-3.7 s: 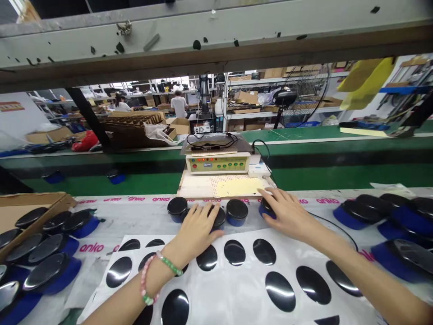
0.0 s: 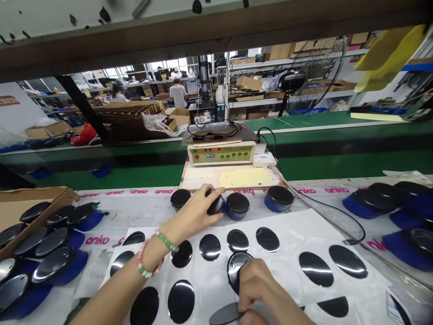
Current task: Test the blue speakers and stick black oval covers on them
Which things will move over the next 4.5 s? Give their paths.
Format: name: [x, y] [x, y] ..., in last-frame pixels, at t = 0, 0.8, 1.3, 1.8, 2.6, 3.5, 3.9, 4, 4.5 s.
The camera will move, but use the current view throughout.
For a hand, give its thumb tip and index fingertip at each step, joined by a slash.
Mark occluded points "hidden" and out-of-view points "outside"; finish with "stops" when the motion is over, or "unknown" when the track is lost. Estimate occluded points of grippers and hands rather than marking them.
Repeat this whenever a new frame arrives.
blue speaker with black top: [214, 202] [201, 256] [207, 266] [168, 249] [195, 251] [195, 256] stops
blue speaker with black top: [237, 205] [237, 205] [236, 211] [246, 203] [250, 202] stops
black oval cover: [227, 314] [227, 261] [217, 206] [228, 191] [214, 236] [190, 250] stops
left hand: [219, 215]/[222, 190] [205, 274]/[206, 244] [204, 282]/[207, 255] [157, 247]/[165, 252] [199, 269]/[188, 235] [204, 267]/[189, 235] stops
right hand: [250, 294]/[250, 295] [240, 274]/[237, 276] [227, 208]/[228, 207] [232, 194]/[232, 194] [223, 221]/[234, 232] [198, 229]/[208, 242] [201, 232]/[206, 241] [201, 233]/[206, 241] [202, 234]/[207, 245]

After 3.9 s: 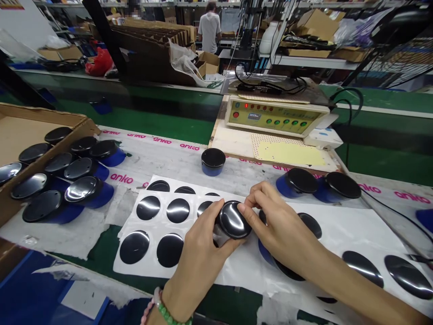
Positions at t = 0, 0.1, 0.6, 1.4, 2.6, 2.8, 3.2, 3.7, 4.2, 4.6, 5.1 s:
blue speaker with black top: [232, 223] [232, 223] [233, 224] [207, 168] [179, 112] stops
blue speaker with black top: [281, 257] [281, 257] [281, 257] [281, 257] [273, 243] [271, 244] [274, 244] [274, 243] [275, 244] [278, 243] [243, 178]
black oval cover: [235, 219] [235, 219] [235, 220] [206, 164] [178, 107] stops
black oval cover: [309, 225] [309, 225] [309, 225] [309, 225] [384, 258] [370, 272] [287, 244] [284, 243] [280, 243] [281, 242] [243, 174]
black oval cover: [363, 269] [363, 269] [363, 269] [363, 269] [363, 269] [363, 269] [363, 269] [363, 269] [363, 269] [361, 273] [359, 277]
left hand: [234, 234]/[225, 200] [234, 234]/[225, 200] [235, 234]/[224, 202] [212, 179]/[219, 158] [280, 259]/[269, 213] [279, 261]/[265, 213] [282, 261]/[270, 216] [283, 260]/[271, 217] [283, 261]/[272, 219] [275, 259]/[299, 228] [220, 101]/[215, 92]
right hand: [244, 201]/[248, 212] [244, 203]/[248, 213] [245, 204]/[250, 217] [340, 223]/[334, 231] [401, 266]/[407, 272] [396, 266]/[389, 275] [309, 235]/[313, 256] [302, 237]/[307, 256] [301, 236]/[309, 258] [322, 237]/[346, 268] unknown

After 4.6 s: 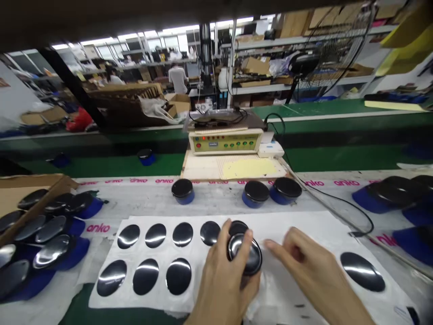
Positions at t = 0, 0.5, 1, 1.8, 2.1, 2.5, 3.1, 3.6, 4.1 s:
blue speaker with black top: [244, 254] [204, 203] [167, 158] stops
blue speaker with black top: [255, 193] [255, 193] [258, 193] [273, 270] [287, 313] [274, 273] [267, 266] [266, 272] [271, 272]
black oval cover: [245, 252] [203, 201] [165, 154] stops
black oval cover: [319, 270] [319, 271] [320, 272] [336, 276] [346, 279] [332, 277] [363, 289] [300, 280] [276, 269]
left hand: [246, 271]/[253, 234] [179, 141]/[174, 135] [268, 213]/[275, 183] [287, 293]/[262, 213] [277, 324]/[275, 242] [286, 289]/[268, 244] [280, 280]/[257, 236] [283, 295]/[261, 241] [282, 294]/[262, 239]

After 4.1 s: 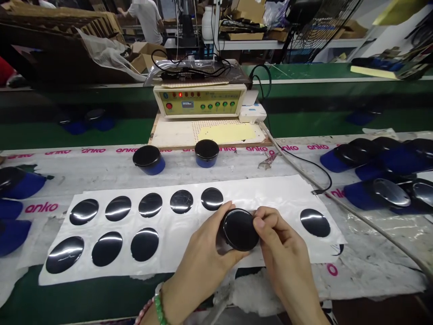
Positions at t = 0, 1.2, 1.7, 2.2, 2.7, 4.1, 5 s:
blue speaker with black top: [237, 231] [239, 230] [122, 129] [91, 107] stops
blue speaker with black top: [148, 160] [148, 160] [148, 160] [155, 154] [189, 205] [188, 208] [208, 220]
black oval cover: [240, 229] [241, 226] [116, 120] [88, 101] stops
black oval cover: [212, 199] [212, 199] [212, 199] [212, 199] [212, 197] [267, 216] [271, 202]
left hand: [245, 248]/[232, 203] [243, 241]/[226, 196] [143, 140]/[141, 119] [181, 123]/[182, 114] [196, 220]/[195, 192] [177, 230]/[184, 200] [195, 243]/[202, 206]
right hand: [257, 219]/[259, 235] [230, 222]/[232, 211] [306, 203]/[300, 201] [284, 215]/[282, 202] [219, 222]/[205, 206] [273, 216]/[265, 218] [277, 196]/[267, 195]

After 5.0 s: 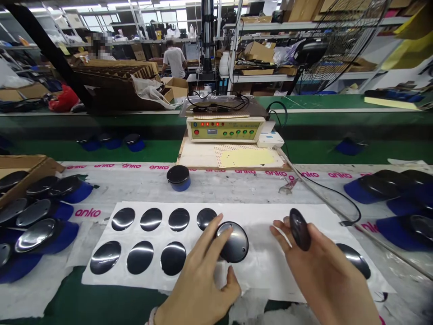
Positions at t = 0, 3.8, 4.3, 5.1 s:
blue speaker with black top: [232, 242] [236, 259] stops
black oval cover: [300, 229] outside outside outside
left hand: [222, 265]/[231, 226] outside outside outside
right hand: [307, 224]/[295, 222] [299, 301]/outside [305, 302]/outside outside

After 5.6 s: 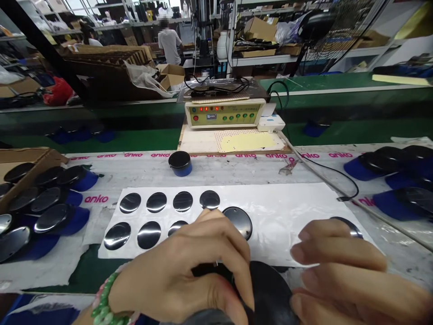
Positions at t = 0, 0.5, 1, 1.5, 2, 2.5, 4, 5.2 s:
blue speaker with black top: [237, 224] [237, 224] [235, 229] [235, 228] [234, 225] [235, 228] [125, 124] [125, 124]
blue speaker with black top: [180, 163] [180, 163] [180, 163] [180, 163] [180, 163] [180, 163] [176, 157] [183, 206]
black oval cover: [267, 293] [295, 282] [234, 223] [233, 222] [234, 222] [235, 225] [124, 119] [124, 119]
black oval cover: [210, 200] [210, 200] [210, 200] [210, 200] [210, 200] [210, 200] [210, 200] [198, 197]
left hand: [254, 297]/[246, 307] [208, 238]/[206, 242] [240, 245]/[226, 208] [239, 245]/[225, 209] [236, 244]/[222, 203] [224, 243]/[236, 213] [186, 176]/[187, 160] [197, 215]/[178, 191]
right hand: [305, 271]/outside [307, 246]/[312, 264] [249, 211]/[252, 227] [246, 213]/[252, 227] [246, 214]/[257, 227] [244, 213]/[233, 209] unknown

